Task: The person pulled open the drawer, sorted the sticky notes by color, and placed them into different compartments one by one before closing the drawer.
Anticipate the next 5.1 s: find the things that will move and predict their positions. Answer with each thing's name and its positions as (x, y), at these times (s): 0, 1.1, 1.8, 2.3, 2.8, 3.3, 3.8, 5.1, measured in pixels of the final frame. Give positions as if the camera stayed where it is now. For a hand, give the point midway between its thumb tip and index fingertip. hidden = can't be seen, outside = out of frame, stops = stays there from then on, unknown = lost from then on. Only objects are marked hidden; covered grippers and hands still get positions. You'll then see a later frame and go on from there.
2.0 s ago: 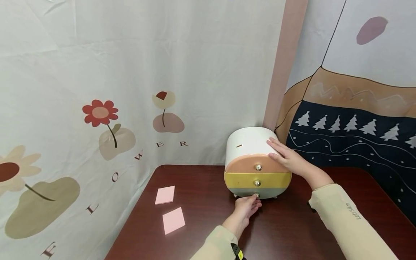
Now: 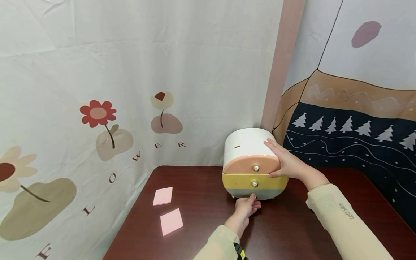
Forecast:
green drawer with metal knob: (255, 193) (256, 196) (256, 199) (257, 202) stops
left hand: (251, 198) (253, 202) (254, 210) (254, 214) (255, 216) (256, 217) (256, 218) (218, 218)

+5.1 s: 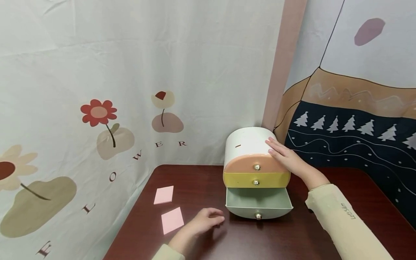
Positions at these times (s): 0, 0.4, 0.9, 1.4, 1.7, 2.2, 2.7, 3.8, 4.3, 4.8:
pink sticky note pad: (172, 220) (172, 220) (172, 220) (173, 218) (173, 217) (173, 215) (173, 214) (176, 213) (179, 212) (181, 208)
left hand: (218, 218) (193, 209) (175, 208) (172, 214) (172, 214) (170, 214) (171, 213) (168, 204) (172, 205) (176, 205)

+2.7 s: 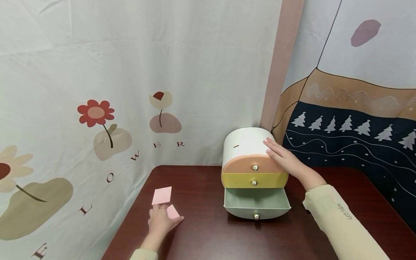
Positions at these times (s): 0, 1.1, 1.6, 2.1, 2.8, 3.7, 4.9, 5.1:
pink sticky note pad: (171, 214) (174, 214) (177, 213) (180, 209) (187, 204) (200, 201) (219, 197) (224, 196)
left hand: (169, 213) (166, 205) (170, 206) (174, 206) (183, 204) (195, 202) (214, 201) (219, 200)

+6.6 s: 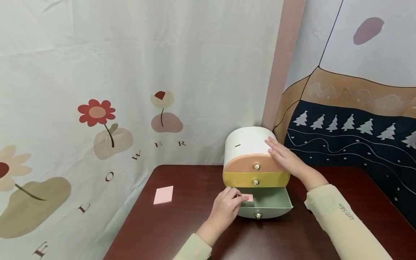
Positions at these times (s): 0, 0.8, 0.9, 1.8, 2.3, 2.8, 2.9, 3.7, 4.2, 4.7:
pink sticky note pad: (245, 197) (250, 198) (250, 198) (252, 198) stops
left hand: (239, 199) (245, 198) (245, 198) (246, 197) (247, 198) (247, 200) (247, 200) (232, 199) (208, 192) (186, 187)

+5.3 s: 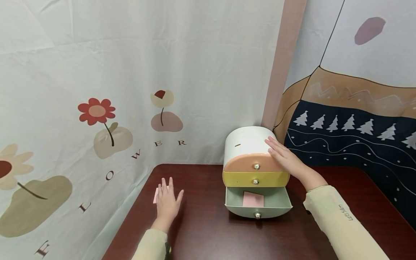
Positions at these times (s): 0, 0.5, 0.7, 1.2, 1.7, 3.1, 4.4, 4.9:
pink sticky note pad: (161, 194) (164, 192) (165, 192) (164, 192) (166, 193) (169, 191) (175, 191) (179, 189)
left hand: (171, 185) (158, 188) (156, 191) (155, 194) (158, 198) (161, 192) (167, 191) (172, 191)

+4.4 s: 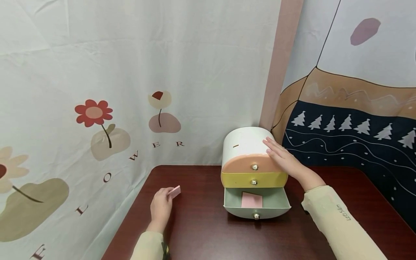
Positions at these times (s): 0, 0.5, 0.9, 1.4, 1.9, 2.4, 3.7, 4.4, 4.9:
pink sticky note pad: (173, 192) (177, 190) (182, 188) (193, 186) (203, 187) (210, 188) (234, 193) (244, 197) (249, 196)
left hand: (165, 193) (170, 192) (174, 191) (185, 189) (193, 191) (200, 191) (225, 196) (237, 198) (242, 196)

